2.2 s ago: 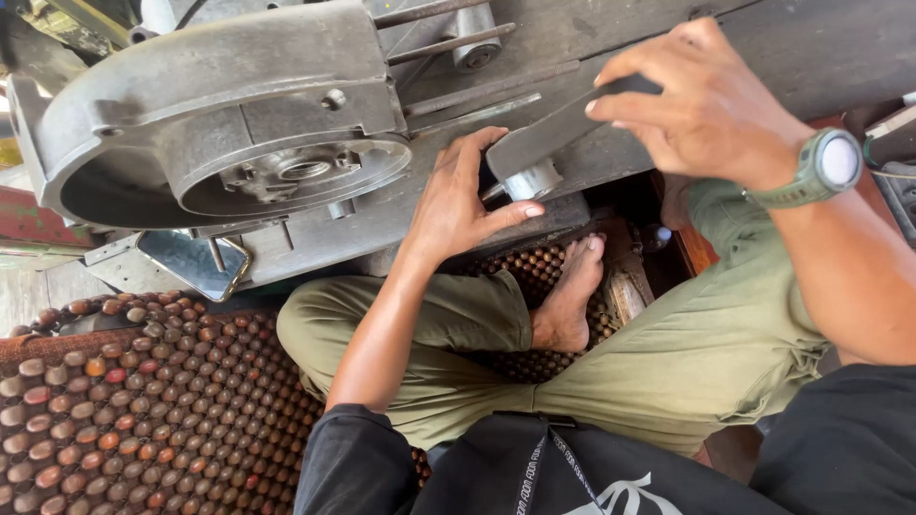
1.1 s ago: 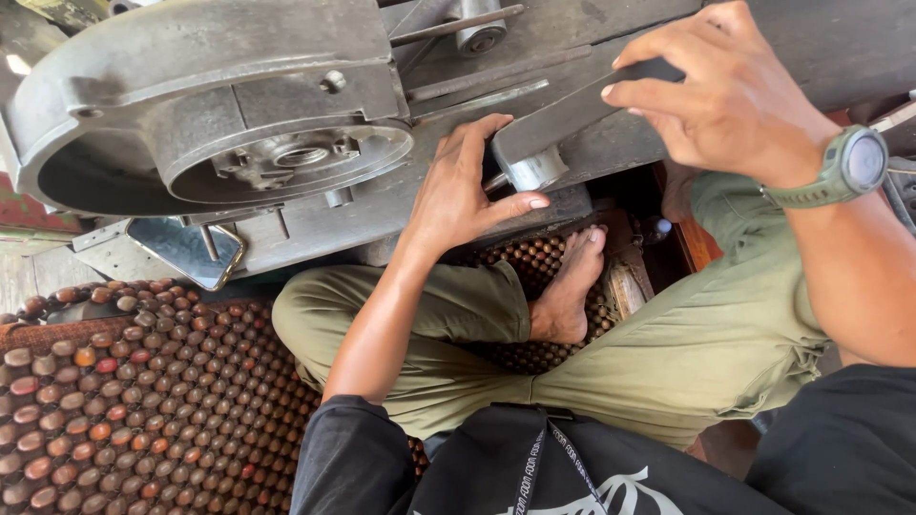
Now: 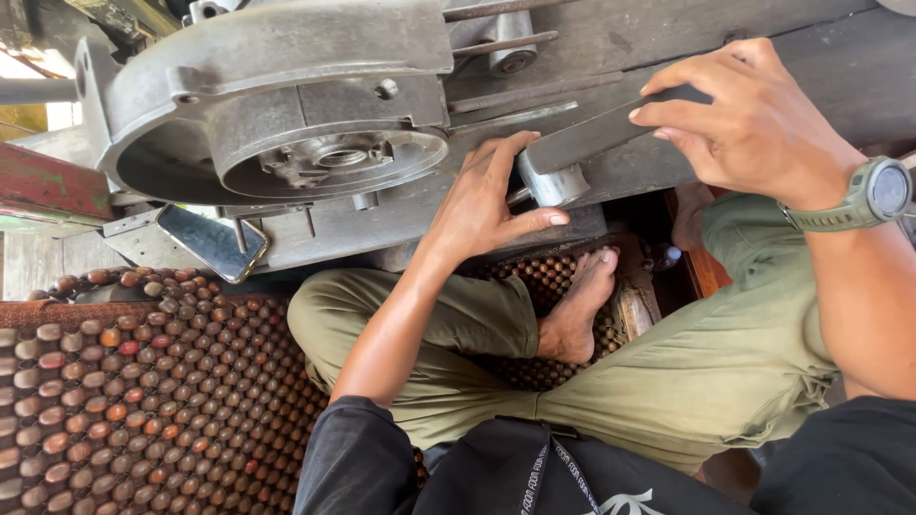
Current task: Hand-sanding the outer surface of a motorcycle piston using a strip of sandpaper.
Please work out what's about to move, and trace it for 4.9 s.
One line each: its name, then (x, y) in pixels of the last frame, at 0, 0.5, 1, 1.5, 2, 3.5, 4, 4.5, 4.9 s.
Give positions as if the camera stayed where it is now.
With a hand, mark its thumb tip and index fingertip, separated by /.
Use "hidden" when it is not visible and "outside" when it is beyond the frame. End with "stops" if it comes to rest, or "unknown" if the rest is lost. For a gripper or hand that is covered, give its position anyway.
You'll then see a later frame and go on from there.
dark sandpaper strip: (601, 132) (599, 137) (588, 150) (597, 135) (582, 150) (590, 162) (612, 147) (597, 160) (597, 157)
right hand: (666, 130)/(644, 124) (658, 134)/(635, 131) (644, 145)/(626, 138) (660, 131)/(639, 124) (639, 145)/(619, 139) (650, 165)/(627, 162) (677, 150)/(661, 140) (659, 159)/(637, 155) (658, 152)/(640, 149)

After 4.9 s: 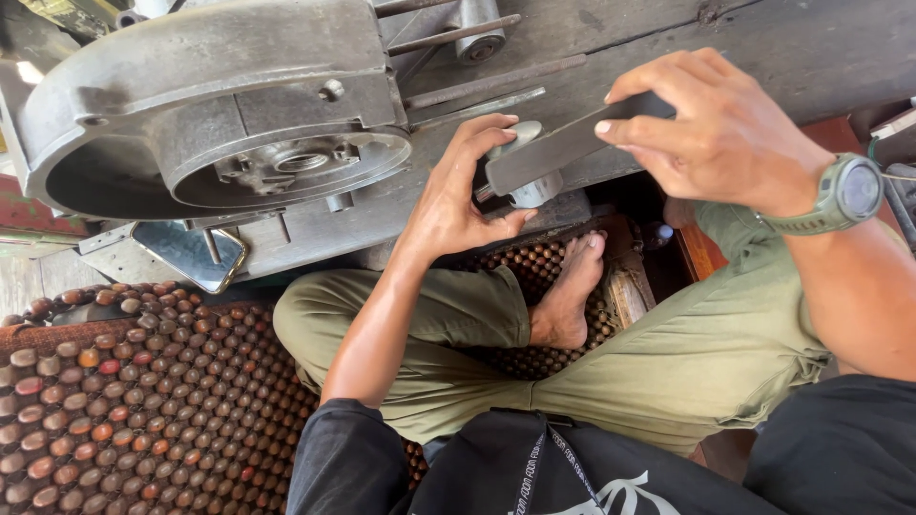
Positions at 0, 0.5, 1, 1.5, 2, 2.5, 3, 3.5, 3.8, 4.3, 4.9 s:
dark sandpaper strip: (570, 143) (584, 128) (566, 135) (583, 121) (563, 137) (570, 126) (559, 138) (572, 125) (572, 124) (556, 141) (560, 136)
silver motorcycle piston: (528, 167) (510, 167) (506, 161) stops
left hand: (531, 215)/(512, 134) (515, 220)/(503, 135) (507, 211)/(499, 133) (504, 212)/(500, 135) (519, 205)/(499, 133) (519, 198)/(496, 130) (518, 201)/(500, 133) (519, 202)/(499, 133) (519, 202)/(496, 135) (523, 205)/(501, 136) (528, 212)/(502, 134)
right hand: (631, 135)/(612, 133) (649, 123)/(632, 119) (626, 133)/(605, 128) (642, 114)/(625, 111) (616, 136)/(596, 128) (624, 121)/(606, 118) (616, 136)/(595, 131) (633, 124)/(613, 116) (635, 122)/(612, 114) (621, 133)/(596, 132) (619, 131)/(592, 128)

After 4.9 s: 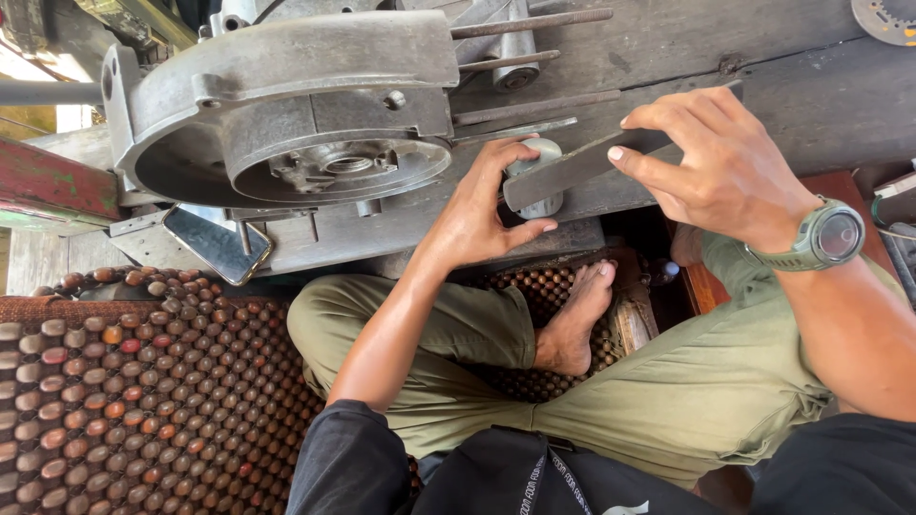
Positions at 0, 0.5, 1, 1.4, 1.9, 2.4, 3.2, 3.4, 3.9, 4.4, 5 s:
left hand: (550, 230)/(535, 153) (550, 225)/(529, 146) (551, 223)/(528, 142) stops
right hand: (646, 160)/(622, 155) (654, 144)/(636, 141) (654, 145)/(636, 144) (654, 147)/(635, 141) (644, 164)/(617, 156) (649, 154)/(632, 147) (644, 156)/(627, 153) (647, 157)/(627, 150) (641, 160)/(623, 159) stops

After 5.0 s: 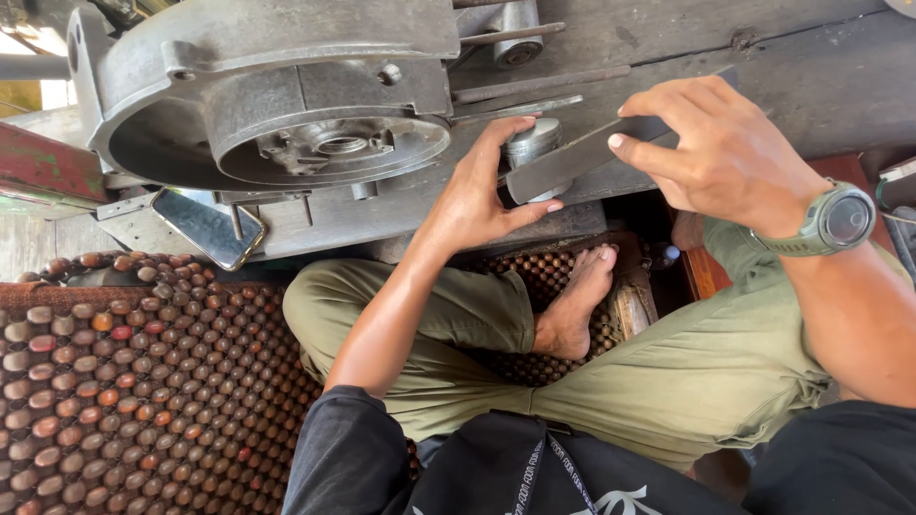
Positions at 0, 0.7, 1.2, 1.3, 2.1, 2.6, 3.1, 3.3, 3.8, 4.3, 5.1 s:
dark sandpaper strip: (590, 152) (592, 149) (612, 129) (595, 147) (599, 143) (602, 137) (592, 144) (602, 136) (589, 151) (604, 140) (603, 144)
right hand: (654, 154)/(626, 144) (653, 155)/(626, 142) (669, 136)/(647, 126) (657, 150)/(633, 139) (657, 152)/(632, 139) (663, 145)/(638, 132) (655, 154)/(625, 139) (661, 140)/(639, 130) (648, 153)/(621, 144) (662, 140)/(637, 131) (662, 151)/(632, 138)

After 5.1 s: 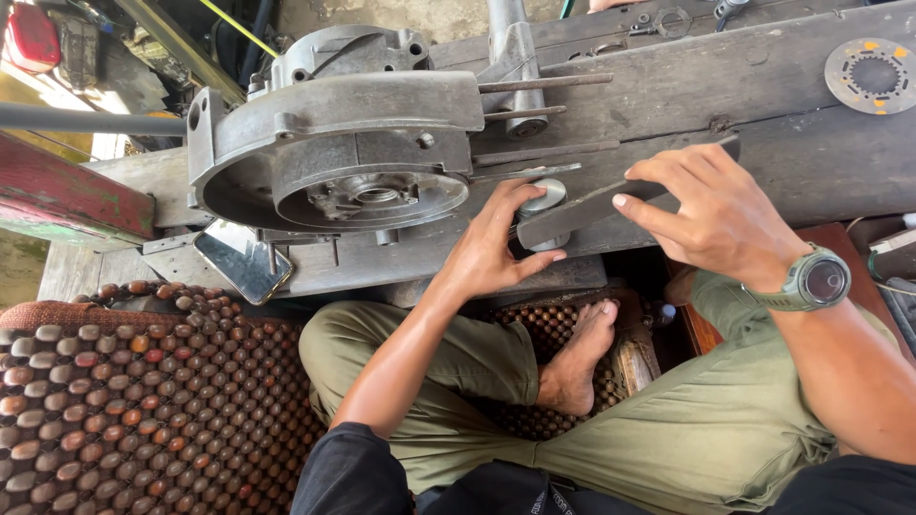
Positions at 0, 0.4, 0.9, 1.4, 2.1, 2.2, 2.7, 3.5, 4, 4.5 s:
dark sandpaper strip: (600, 203) (602, 201) (600, 201) (607, 194) (614, 188) (612, 191) (640, 175) (598, 213) stops
right hand: (652, 210)/(625, 199) (653, 201)/(629, 198) (654, 211)/(628, 201) (657, 196)/(634, 188) (668, 189)/(643, 185) (664, 193)/(641, 188) (708, 187)/(671, 171) (654, 216)/(613, 188) stops

